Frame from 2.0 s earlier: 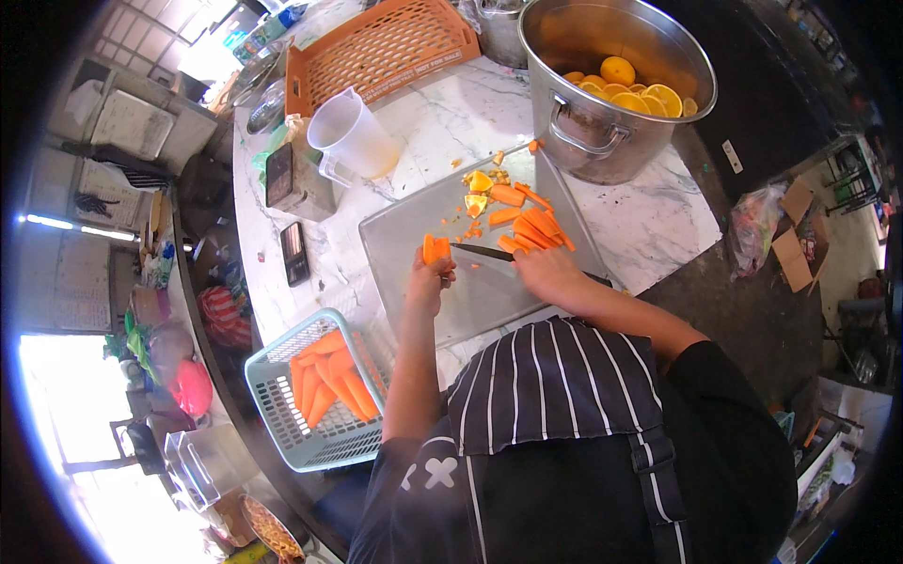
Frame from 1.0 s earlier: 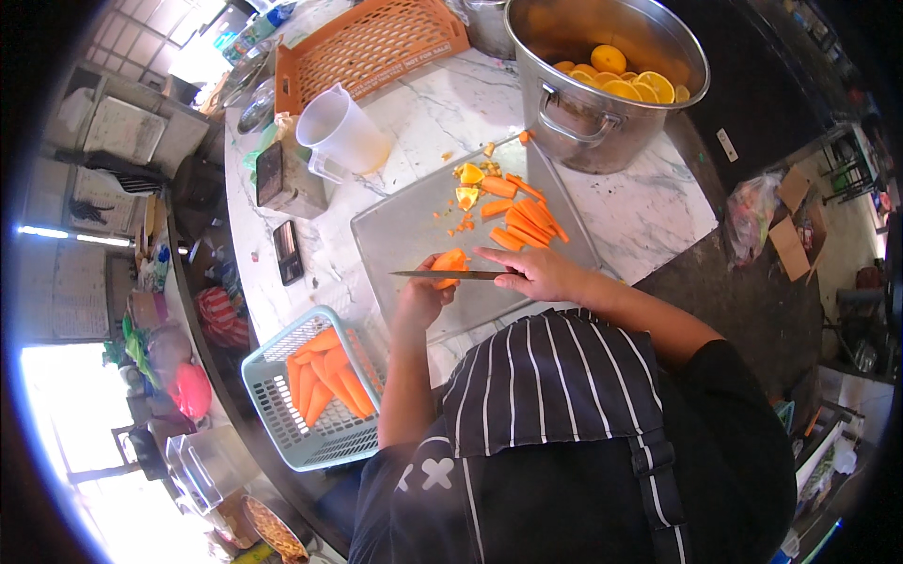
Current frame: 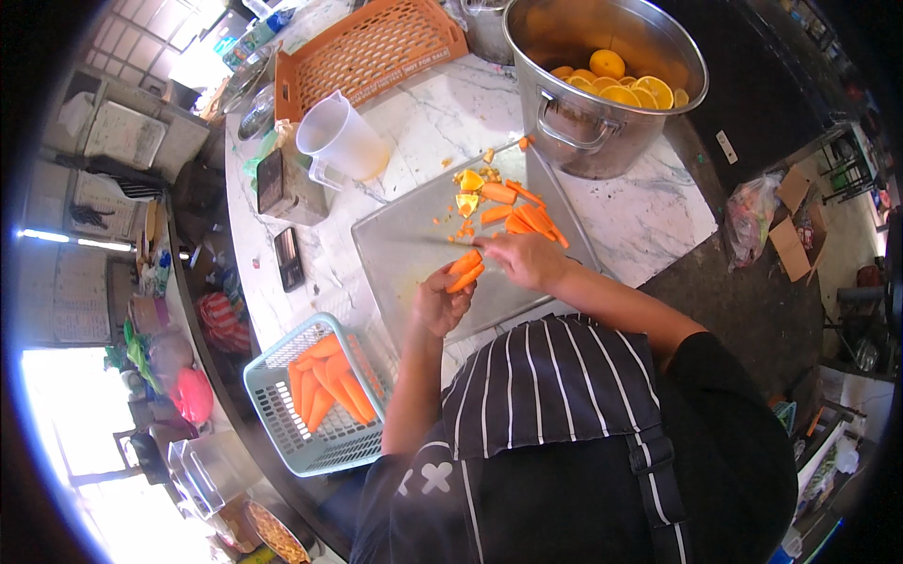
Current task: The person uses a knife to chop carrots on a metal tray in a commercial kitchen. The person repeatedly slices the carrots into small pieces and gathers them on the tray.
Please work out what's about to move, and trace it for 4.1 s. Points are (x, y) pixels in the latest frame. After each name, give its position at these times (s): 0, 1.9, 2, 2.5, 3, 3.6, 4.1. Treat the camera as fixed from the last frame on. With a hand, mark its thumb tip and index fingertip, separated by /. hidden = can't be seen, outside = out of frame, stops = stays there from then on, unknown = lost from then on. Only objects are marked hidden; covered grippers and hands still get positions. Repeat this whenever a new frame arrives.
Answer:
black kitchen knife: (473, 245) (507, 305) (503, 304) (505, 299) (509, 299) (510, 299) (530, 301)
split carrot piece: (466, 271) (471, 289) (470, 288) (468, 286) (470, 284) (470, 282) (457, 272)
left hand: (453, 273)/(470, 261) (474, 295)/(463, 294) (471, 295)/(460, 293) (470, 290)/(460, 295) (472, 288)/(462, 293) (474, 285)/(464, 288) (459, 276)/(444, 273)
right hand: (491, 253)/(479, 237) (536, 321)/(534, 313) (530, 316)/(528, 309) (536, 313)/(531, 304) (535, 318)/(536, 311) (538, 316)/(532, 306) (555, 321)/(554, 310)

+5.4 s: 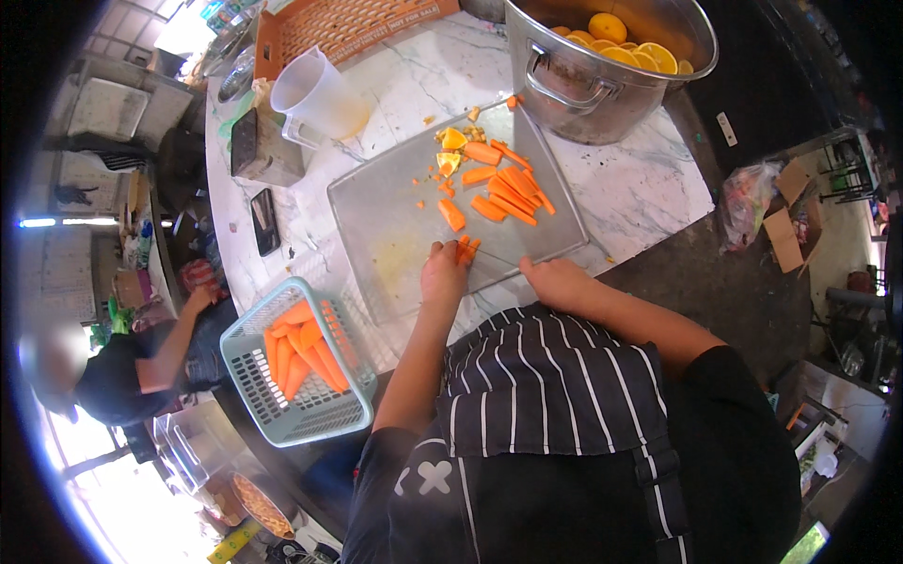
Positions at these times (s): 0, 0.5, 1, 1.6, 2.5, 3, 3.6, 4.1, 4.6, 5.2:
black kitchen knife: (508, 262) (506, 262) (498, 269) (497, 273) (494, 272) (537, 255) (509, 268) (507, 260) (490, 264) (493, 275)
short carrot piece: (451, 214) (451, 214) (451, 214) (451, 214) (451, 214) (451, 214) (448, 247) (467, 273) (451, 257) (455, 259)
left hand: (469, 256)/(459, 252) (475, 256)/(463, 254) (474, 259)/(462, 260) (468, 269)/(458, 264) (469, 269)/(460, 265) (455, 229)/(441, 215) (451, 250)/(434, 236) (459, 279)/(463, 267) (451, 254)/(443, 258) (454, 261)/(448, 262)
right hand: (538, 279)/(536, 272) (530, 279)/(531, 272) (521, 282)/(522, 276) (519, 286)/(520, 283) (521, 291)/(519, 283) (560, 282)/(564, 269) (543, 288)/(537, 279) (540, 284)/(537, 274) (528, 288)/(524, 277) (522, 300)/(521, 288)

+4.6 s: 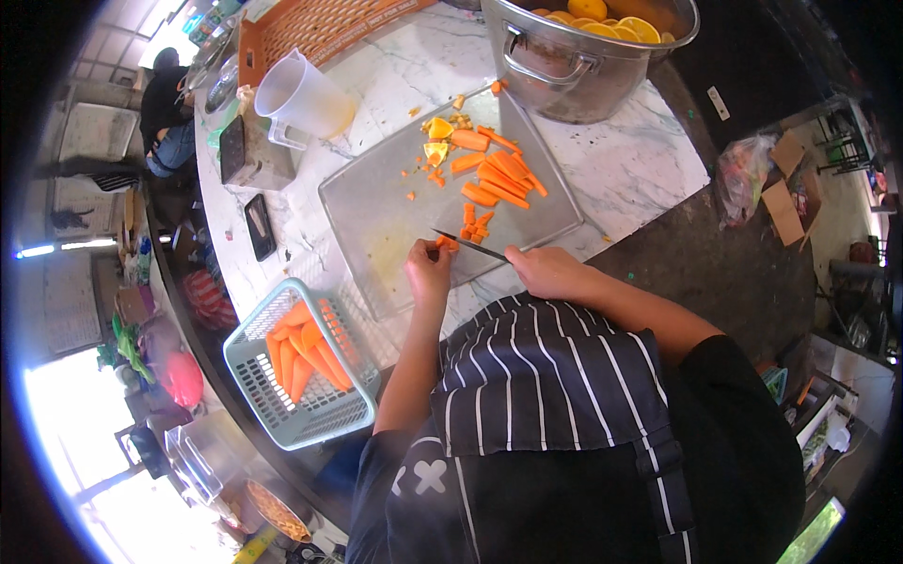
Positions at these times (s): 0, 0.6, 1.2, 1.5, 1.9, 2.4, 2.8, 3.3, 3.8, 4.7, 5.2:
thin carrot stick: hidden hidden (451, 213) (451, 213) (451, 213) (451, 213) (451, 213) (443, 213) (454, 245) stops
left hand: (446, 244)/(439, 248) (450, 250)/(443, 252) (447, 248)/(439, 241) (450, 258)/(444, 250) (450, 259)/(447, 259) (449, 265)/(446, 266) (450, 257)/(448, 252) (444, 222)/(439, 210) (453, 257)/(452, 249) (455, 259)/(451, 260) (451, 262)/(447, 262)
right hand: (525, 272)/(521, 261) (521, 285)/(519, 273) (529, 279)/(521, 263) (533, 282)/(524, 267) (525, 279)/(523, 267) (526, 285)/(518, 270) (529, 281)/(528, 271) (546, 284)/(505, 264) (541, 279)/(493, 248) (530, 278)/(486, 256) (527, 277)/(486, 252)

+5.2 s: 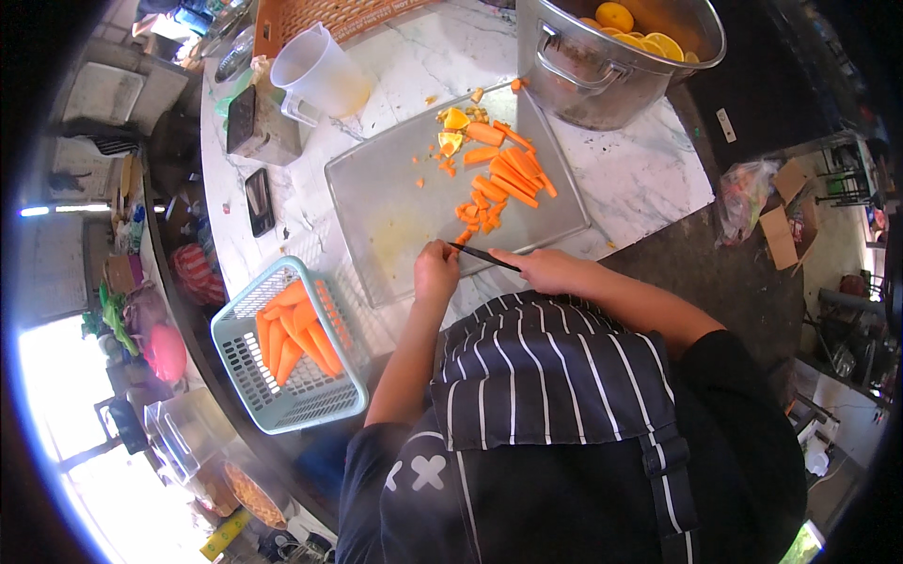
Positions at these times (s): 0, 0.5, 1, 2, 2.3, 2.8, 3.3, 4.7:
black kitchen knife: (490, 258) (557, 228) (568, 227) (577, 205) (607, 191) (605, 170) (600, 200) (515, 250)
pile of diced carrot: (481, 213) (489, 198) (492, 206) (472, 193) (494, 198) (515, 198) (523, 198) (523, 198)
left hand: (453, 254)/(449, 253) (505, 220)/(493, 199) (503, 222)/(504, 202) (480, 191)/(472, 186) (494, 215)/(483, 195) (528, 219)/(507, 190) (494, 200)/(536, 165) (490, 188)/(495, 157)
right hand: (529, 276)/(491, 246) (585, 266)/(571, 223) (594, 261)/(577, 222) (606, 241)/(592, 207) (625, 218)/(615, 189) (626, 200)/(617, 178) (635, 234)/(625, 214) (539, 279)/(542, 269)

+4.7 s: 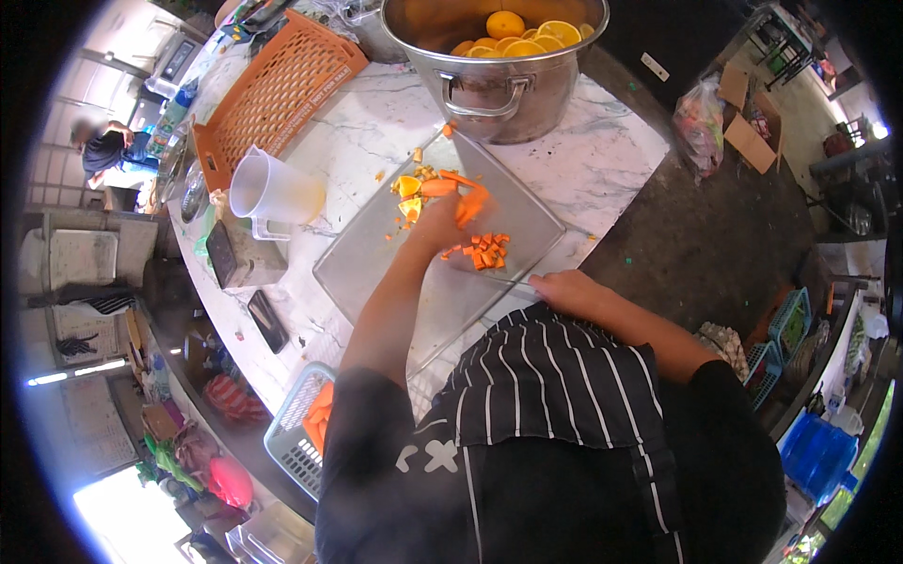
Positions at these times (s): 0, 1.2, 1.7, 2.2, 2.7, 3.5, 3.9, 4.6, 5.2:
black kitchen knife: (508, 281) (504, 265) (499, 271) (494, 261) (502, 264) (474, 324) (470, 325) (450, 327) (458, 319)
bunch of carrot sticks: (470, 206) (456, 277) (458, 281) (459, 279) (448, 288) stops
thick carrot stick: hidden hidden hidden hidden (432, 280) (422, 331) stops
left hand: (463, 235)/(455, 205) (475, 292)/(429, 267) (478, 292)/(425, 274) (471, 289)/(447, 271) (433, 283)/(425, 277) (426, 333)/(420, 341) stops
right hand: (541, 297)/(539, 286) (527, 276)/(529, 268) (530, 281)/(532, 277) (527, 282)/(531, 272) (536, 284)/(537, 272) (516, 327)/(510, 317) (511, 330)/(507, 320) (496, 337)/(488, 324) (496, 325)/(489, 316)

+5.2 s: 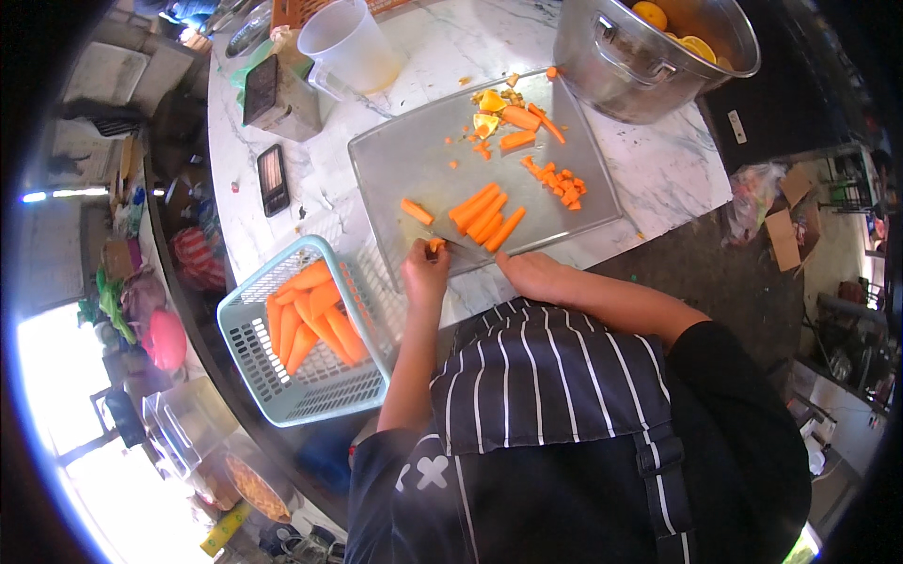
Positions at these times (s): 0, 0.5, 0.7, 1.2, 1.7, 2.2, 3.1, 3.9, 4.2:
black kitchen knife: (480, 252) (531, 235) (567, 229) (590, 234) (579, 241) (552, 245) (524, 230) stops
left hand: (441, 247)/(433, 251) (406, 230)/(404, 214) (400, 216)/(412, 206) (426, 245)/(424, 230) (483, 233)/(468, 212) (498, 230)/(468, 188) (465, 214)/(435, 201) (497, 231)/(458, 200) (493, 231)/(464, 207)
right hand: (515, 274)/(510, 263) (567, 269)/(571, 258) (592, 269)/(601, 261) (610, 278)/(619, 272) (602, 282)/(609, 274) (578, 272)/(581, 267) (547, 256)/(549, 250) (555, 258)/(555, 250) (556, 264)/(556, 255)

